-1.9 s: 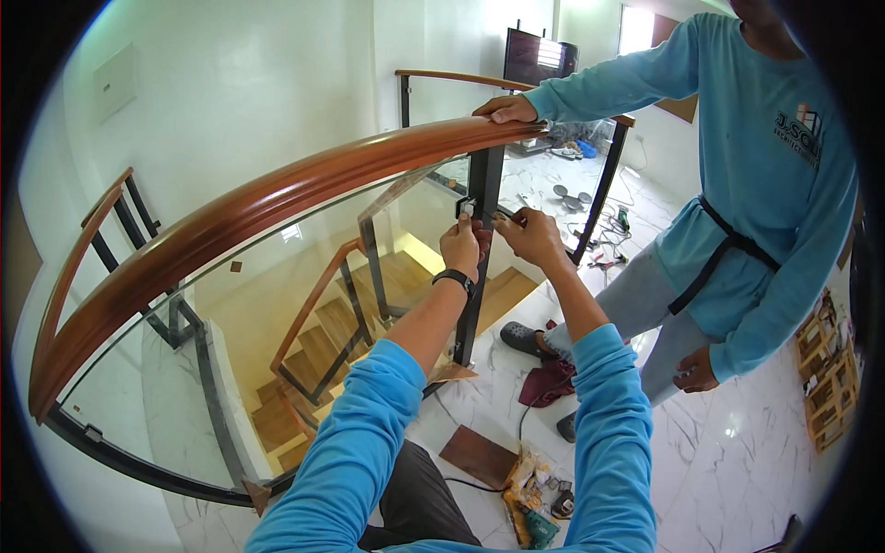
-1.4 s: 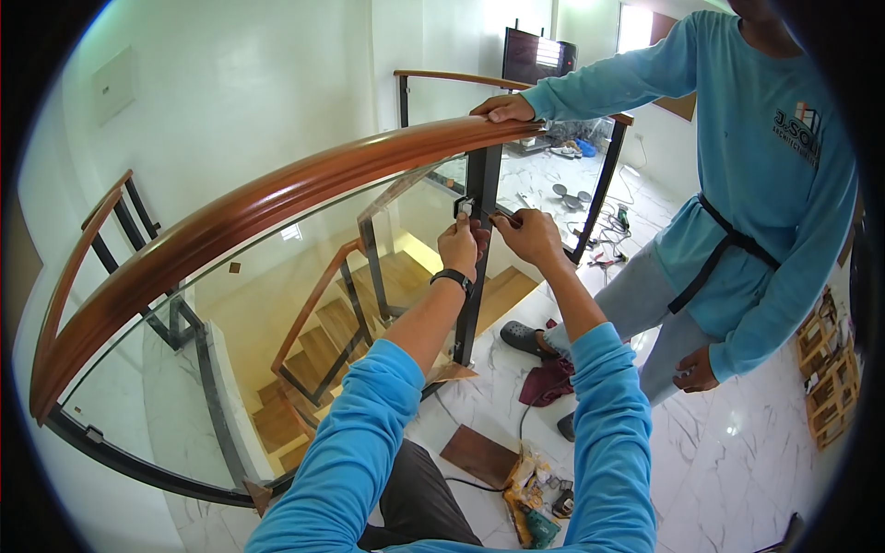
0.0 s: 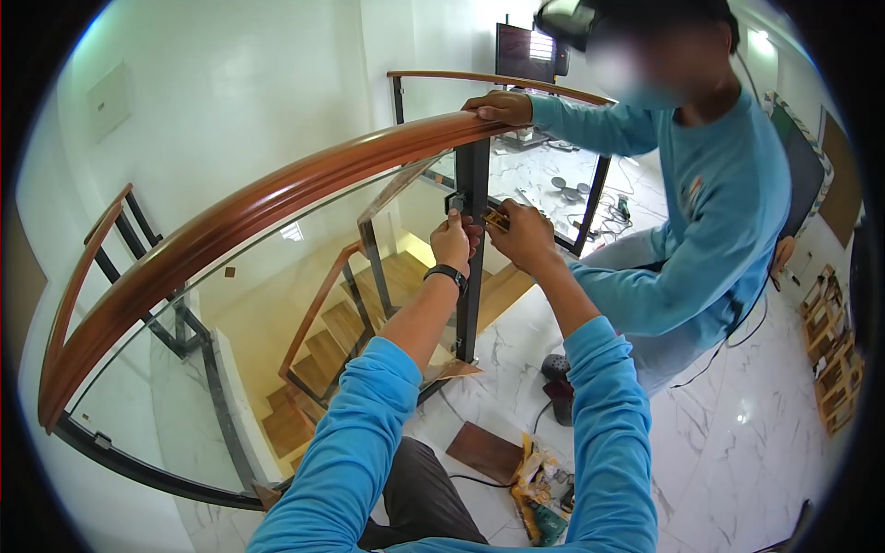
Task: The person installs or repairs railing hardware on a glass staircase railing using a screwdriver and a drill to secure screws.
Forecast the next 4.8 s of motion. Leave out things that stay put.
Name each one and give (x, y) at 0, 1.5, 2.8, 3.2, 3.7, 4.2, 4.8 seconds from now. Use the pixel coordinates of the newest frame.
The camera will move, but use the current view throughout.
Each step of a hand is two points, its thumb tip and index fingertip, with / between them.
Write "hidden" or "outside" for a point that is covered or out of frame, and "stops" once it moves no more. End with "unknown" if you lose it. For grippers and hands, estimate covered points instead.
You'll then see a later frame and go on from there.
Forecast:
left hand: (454, 210)/(470, 221) (454, 210)/(471, 222) (470, 223)/(471, 237) (354, 198)/(350, 151) (243, 255)/(234, 202) (237, 247)/(229, 201) (240, 245)/(228, 202)
right hand: (491, 227)/(503, 215) (522, 214)/(513, 226) (518, 211)/(521, 211) (528, 217)/(536, 203) (289, 366)/(333, 313) (285, 364)/(337, 312) unknown

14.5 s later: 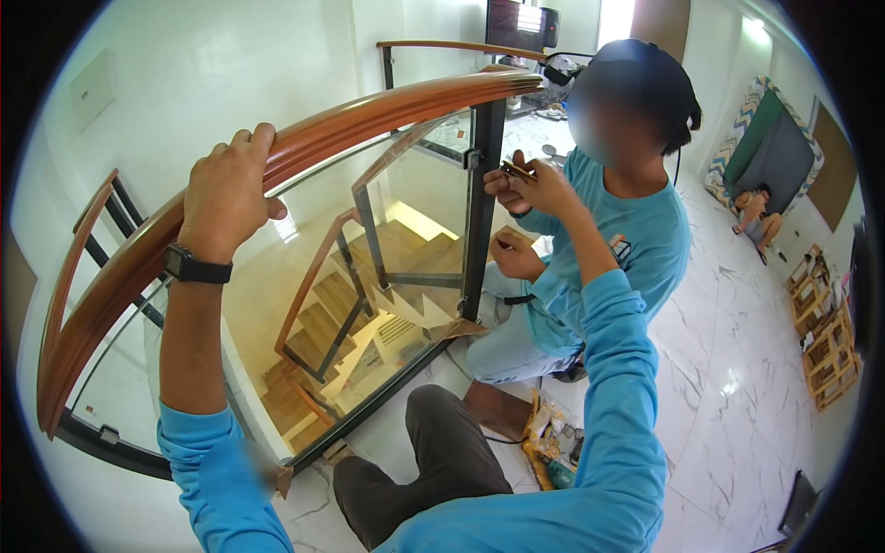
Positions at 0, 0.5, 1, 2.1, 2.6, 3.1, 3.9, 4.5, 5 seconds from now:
yellow folding hex key set: (519, 171) (516, 171) (513, 170) (534, 181) (507, 407) (481, 429) (436, 484) (422, 498) (418, 500)
left hand: (266, 207)/(264, 143) (267, 207)/(265, 142) (266, 207)/(265, 140) (270, 203)/(268, 133) (291, 212)/(280, 148) (462, 407)/(463, 396) (438, 489)/(430, 431) (426, 503)/(418, 447) (422, 508)/(410, 451)
right hand: (516, 181)/(524, 166) (512, 174)/(524, 172) (511, 176)/(523, 175) (526, 187)/(535, 175) (503, 418)/(501, 416) (486, 431)/(468, 428) (445, 479)/(440, 470) (438, 489)/(431, 482) (433, 490)/(425, 485)

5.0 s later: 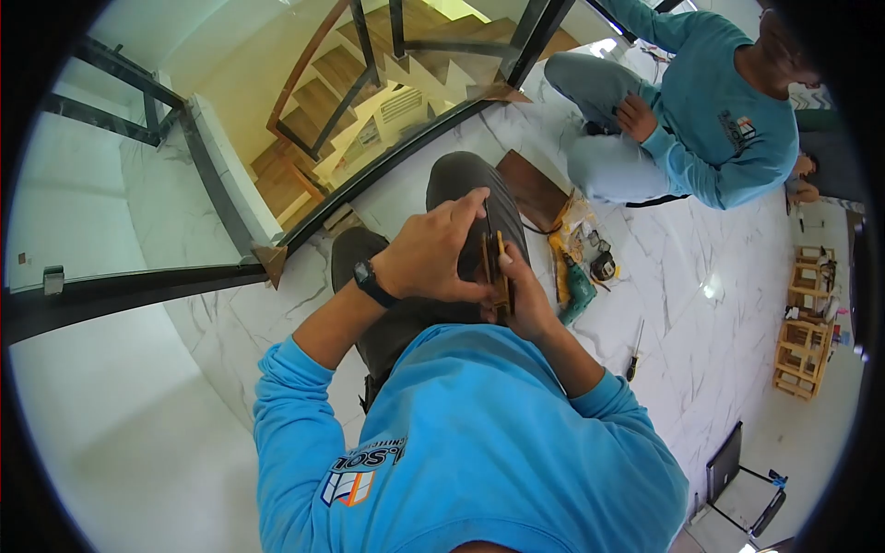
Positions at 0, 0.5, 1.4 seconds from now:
yellow folding hex key set: (498, 271) (493, 263) (492, 251)
left hand: (485, 287)/(484, 196) (486, 279)/(485, 213) (481, 265)/(486, 231)
right hand: (499, 262)/(484, 254) (495, 250)/(477, 255) (487, 237)/(483, 244)

